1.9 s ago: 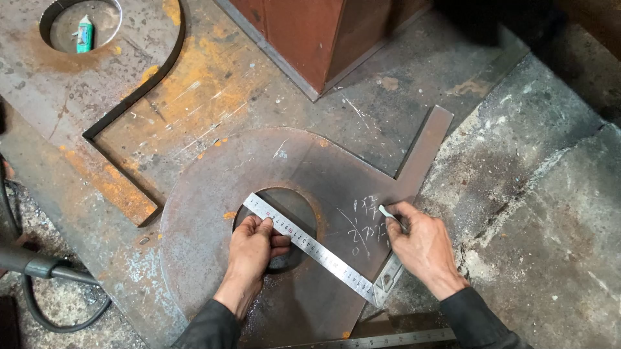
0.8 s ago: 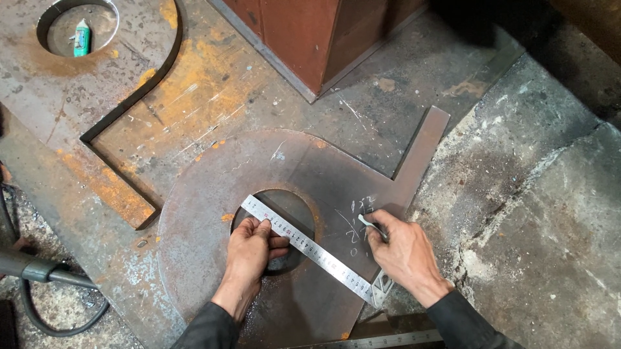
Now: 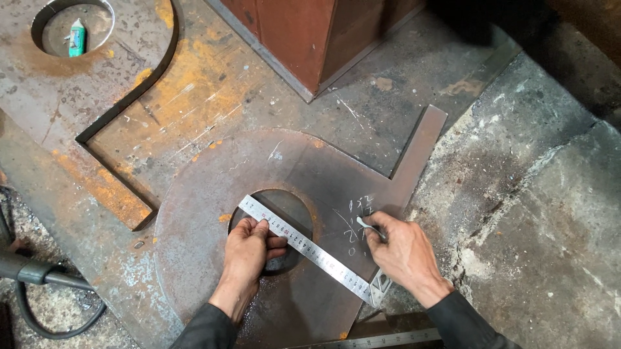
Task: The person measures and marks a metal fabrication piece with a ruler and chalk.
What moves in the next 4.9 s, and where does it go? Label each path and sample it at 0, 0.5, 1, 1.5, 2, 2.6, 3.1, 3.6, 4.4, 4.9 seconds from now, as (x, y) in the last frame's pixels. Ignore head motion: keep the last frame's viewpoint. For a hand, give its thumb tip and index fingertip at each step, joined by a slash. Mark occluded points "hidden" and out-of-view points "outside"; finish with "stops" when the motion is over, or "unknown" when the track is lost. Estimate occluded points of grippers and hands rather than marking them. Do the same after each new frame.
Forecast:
steel try square: (327, 263) (327, 263) (328, 261) (343, 239) (365, 208) (362, 200) (365, 199) (369, 202) (369, 199) (356, 183)
white chalk stick: (367, 225) (384, 216) (396, 221) (445, 240) (441, 225) (436, 215) (435, 216) (435, 216) (436, 206) (353, 164)
left hand: (263, 221)/(271, 223) (262, 221)/(271, 223) (265, 220)/(274, 220) (282, 201)/(293, 203) (301, 175)/(287, 177) (310, 191)/(299, 163) (308, 191)/(297, 160) (309, 199)/(300, 163) (300, 203)/(304, 167) (297, 200)/(300, 165)
right hand: (374, 233)/(371, 221) (390, 225)/(386, 213) (397, 232)/(399, 221) (426, 239)/(443, 243) (424, 225)/(429, 227) (421, 213)/(426, 210) (423, 214)/(425, 212) (424, 215)/(424, 214) (448, 195)/(433, 202) (345, 161)/(352, 162)

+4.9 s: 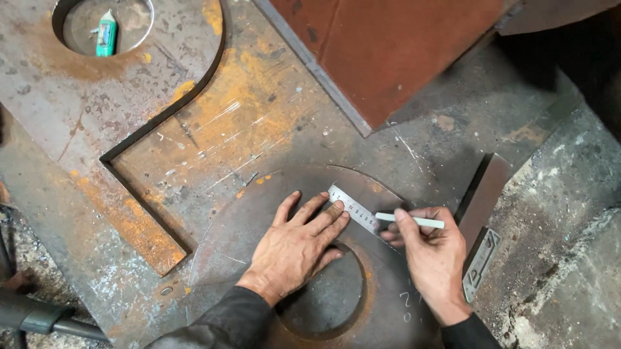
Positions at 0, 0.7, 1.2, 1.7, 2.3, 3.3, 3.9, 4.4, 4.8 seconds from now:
steel try square: (417, 249) (406, 242) (406, 242) (408, 243) (409, 244) (407, 246) (410, 252) (409, 251) (427, 261)
white chalk stick: (409, 220) (385, 232) (383, 232) (385, 232) (384, 232) (393, 238) (441, 256) (475, 269) (502, 282)
left hand: (343, 257)/(347, 214) (338, 254)/(341, 213) (338, 254)/(342, 213) (340, 255)/(343, 214) (342, 255)/(344, 215) (342, 256)/(343, 216) (342, 250)/(344, 210) (341, 250)/(342, 210) (361, 285)/(366, 244)
right hand: (402, 216)/(407, 216) (375, 228)/(384, 230) (374, 228)/(382, 232) (374, 227)/(382, 232) (374, 229)/(379, 233) (384, 228)/(386, 239) (478, 262)/(468, 273) (464, 260)/(457, 268) (492, 277)/(482, 285)

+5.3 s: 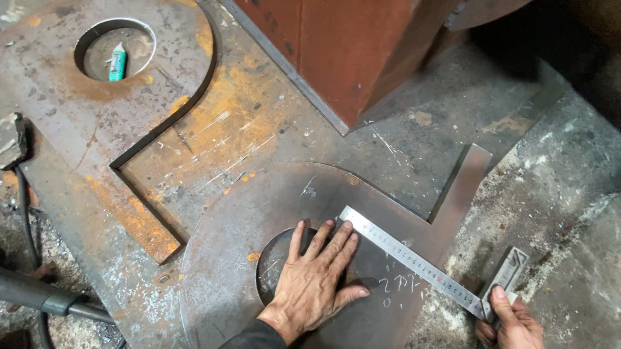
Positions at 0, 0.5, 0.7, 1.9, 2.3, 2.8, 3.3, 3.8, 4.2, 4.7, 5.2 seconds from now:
steel try square: (430, 272) (430, 275) (425, 272) (397, 307) (375, 337) outside outside outside outside (429, 279) (429, 269)
white chalk stick: (511, 298) hidden hidden (479, 339) outside outside outside outside outside (511, 303) (507, 286)
left hand: (368, 294)/(353, 234) (368, 287)/(353, 231) (368, 285)/(356, 230) outside outside outside outside outside outside/(316, 331) (380, 300)/(366, 246) (380, 292)/(365, 242)
right hand: (499, 291)/(491, 300) (493, 292)/(494, 301) (487, 291)/(481, 298) (467, 328)/(457, 334) (434, 344)/(432, 336) outside outside outside outside (495, 300)/(491, 307) (490, 282)/(486, 289)

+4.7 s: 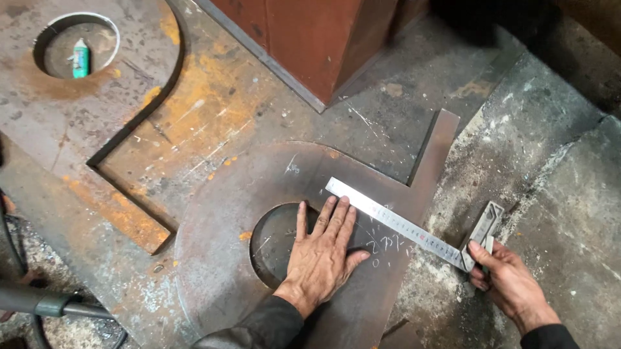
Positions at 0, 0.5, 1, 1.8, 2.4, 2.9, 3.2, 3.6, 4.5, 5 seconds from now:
steel try square: (413, 233) (410, 225) (406, 228) (374, 326) (367, 332) (373, 335) (375, 332) (361, 339) (357, 329) (356, 334)
white chalk stick: (488, 246) (483, 231) (482, 236) (465, 341) (453, 345) (457, 344) (459, 329) (385, 292) (272, 290) (283, 272)
left hand: (369, 254)/(352, 207) (369, 248)/(350, 205) (369, 251)/(350, 207) outside/(299, 312) outside/(298, 318) outside/(299, 318) outside/(298, 316) outside/(296, 321) stops
right hand: (474, 246)/(471, 252) (468, 230)/(465, 237) (471, 237)/(467, 241) (444, 341)/(448, 348) outside outside (448, 338)/(460, 326) (380, 281)/(379, 277) (265, 293)/(270, 291) (275, 275)/(280, 271)

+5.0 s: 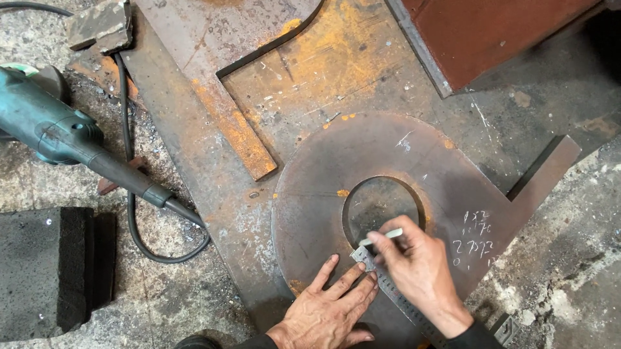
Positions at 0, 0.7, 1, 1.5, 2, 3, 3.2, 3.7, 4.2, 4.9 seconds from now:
steel try square: (415, 315) (411, 318) (436, 279) (412, 190) (415, 191) (569, 211) stops
white chalk stick: (381, 238) (427, 223) (451, 216) (486, 205) (498, 205) hidden hidden (477, 193) (458, 186) (457, 183)
long straight steel ruler: hidden hidden hidden hidden hidden hidden (428, 268) (383, 225) (388, 228) (390, 224)
left hand: (370, 343)/(372, 288) (381, 334)/(381, 292) (365, 302)/(374, 275) (352, 292)/(363, 264) (355, 287)/(364, 263) (322, 330)/(317, 323) (311, 327)/(299, 308) (302, 305)/(294, 316) (309, 307)/(308, 314) (312, 308)/(310, 319)
right hand: (373, 238)/(376, 236) (462, 340)/(464, 330) (478, 284)/(469, 271) (470, 211)/(472, 184) (482, 208)/(497, 187) (577, 224)/(589, 218) (599, 227)/(611, 222) (457, 195)/(469, 167) (440, 189)/(452, 163) (441, 187)/(452, 162)

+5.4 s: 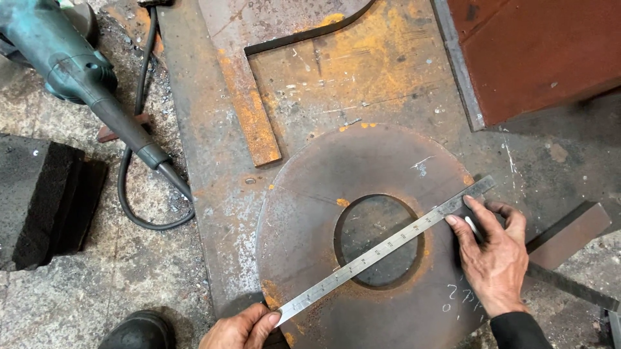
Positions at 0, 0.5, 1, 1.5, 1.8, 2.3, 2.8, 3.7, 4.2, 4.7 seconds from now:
white chalk stick: (472, 225) (479, 229) (476, 227) (498, 227) (422, 255) (352, 277) (379, 258) (461, 214) (508, 187) (614, 266)
long straight steel ruler: (380, 250) (380, 253) (381, 252) (383, 248) (383, 250) (383, 250) (383, 251) (380, 256) (383, 246) (385, 235)
right hand: (449, 223)/(469, 201) (454, 223)/(474, 204) (453, 223)/(474, 203) (483, 229)/(486, 226) (432, 261)/(421, 250) (352, 280)/(350, 278) (377, 270)/(372, 264) (460, 213)/(456, 211) (502, 196)/(498, 195) outside

